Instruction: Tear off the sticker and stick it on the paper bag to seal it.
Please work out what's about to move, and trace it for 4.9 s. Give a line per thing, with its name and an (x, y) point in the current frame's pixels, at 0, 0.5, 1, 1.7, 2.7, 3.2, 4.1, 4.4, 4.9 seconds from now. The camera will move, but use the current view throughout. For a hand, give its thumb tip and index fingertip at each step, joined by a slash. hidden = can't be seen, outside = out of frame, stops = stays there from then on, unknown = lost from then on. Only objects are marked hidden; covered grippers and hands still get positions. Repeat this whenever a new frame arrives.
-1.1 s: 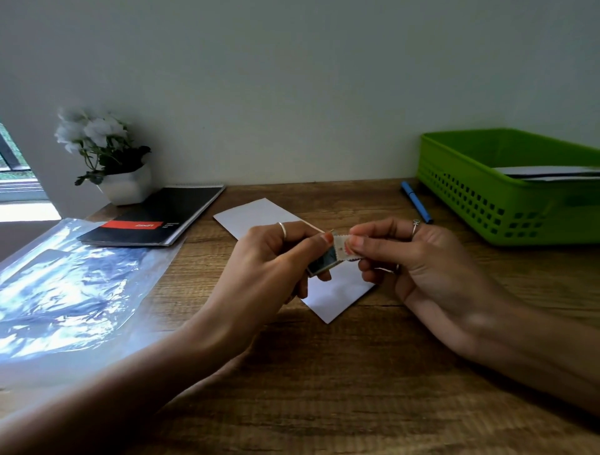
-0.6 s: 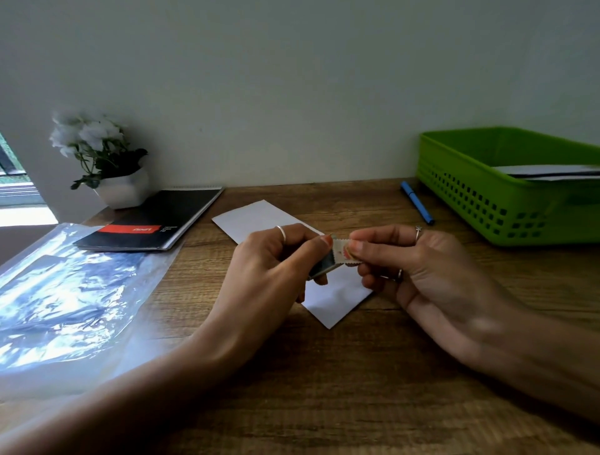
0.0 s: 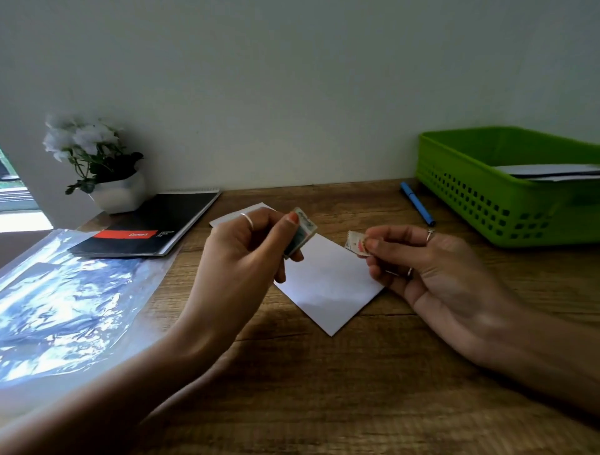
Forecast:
roll of stickers: (298, 234) (304, 229) (403, 262) (506, 286) stops
small printed sticker: (359, 244) (368, 234) (428, 173) (443, 204) (349, 300) (343, 301) (344, 307) (341, 302) (344, 310)
left hand: (293, 215)/(307, 239) (314, 226)/(319, 235) (422, 279)/(427, 259) (507, 311)/(514, 273) (307, 320)/(316, 254) (306, 325)/(317, 258) (308, 321)/(314, 256) (310, 321)/(316, 257) (315, 320)/(316, 257)
right hand: (372, 249)/(364, 234) (357, 246)/(364, 218) (421, 164)/(416, 158) (427, 197)/(422, 192) (338, 286)/(329, 293) (336, 303)/(323, 298) (336, 312)/(291, 279) (329, 307)/(297, 258) (319, 286)/(311, 262)

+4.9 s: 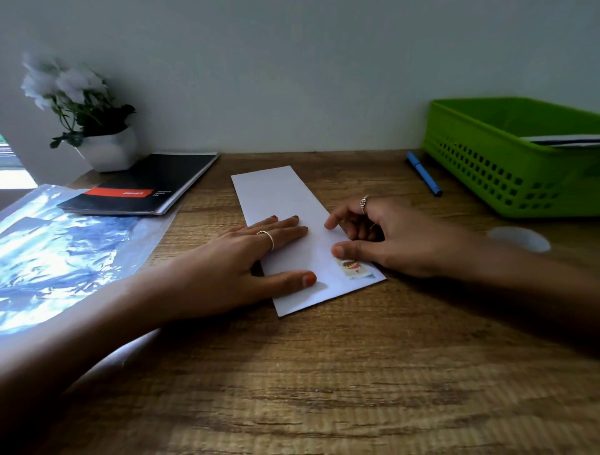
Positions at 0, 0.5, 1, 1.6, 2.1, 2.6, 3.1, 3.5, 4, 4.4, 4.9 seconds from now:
roll of stickers: (518, 243) (518, 243) (518, 243) (518, 243) (518, 243) (518, 243) (518, 243) (518, 243) (517, 254) (445, 222) (386, 169)
small printed sticker: (353, 268) (353, 266) (353, 266) (353, 266) (363, 242) outside hidden hidden hidden hidden hidden
white paper envelope: (299, 232) (299, 232) (299, 232) (299, 232) (311, 222) (493, 106) outside (591, 131) stops
left hand: (326, 277)/(324, 218) (312, 282)/(335, 229) (313, 283)/(332, 234) (311, 280)/(298, 213) (321, 263)/(295, 198) (374, 230)/(349, 175) (406, 256)/(381, 210) (409, 257)/(384, 209) (410, 256)/(378, 210) (360, 244)/(339, 206) (351, 242)/(324, 199)
right hand: (325, 247)/(317, 224) (340, 262)/(318, 228) (328, 270)/(316, 224) (331, 238)/(336, 228) (339, 252)/(322, 209) (557, 146)/(522, 96) outside outside (531, 231)/(538, 215) (461, 223)/(460, 210) (398, 165)/(405, 166)

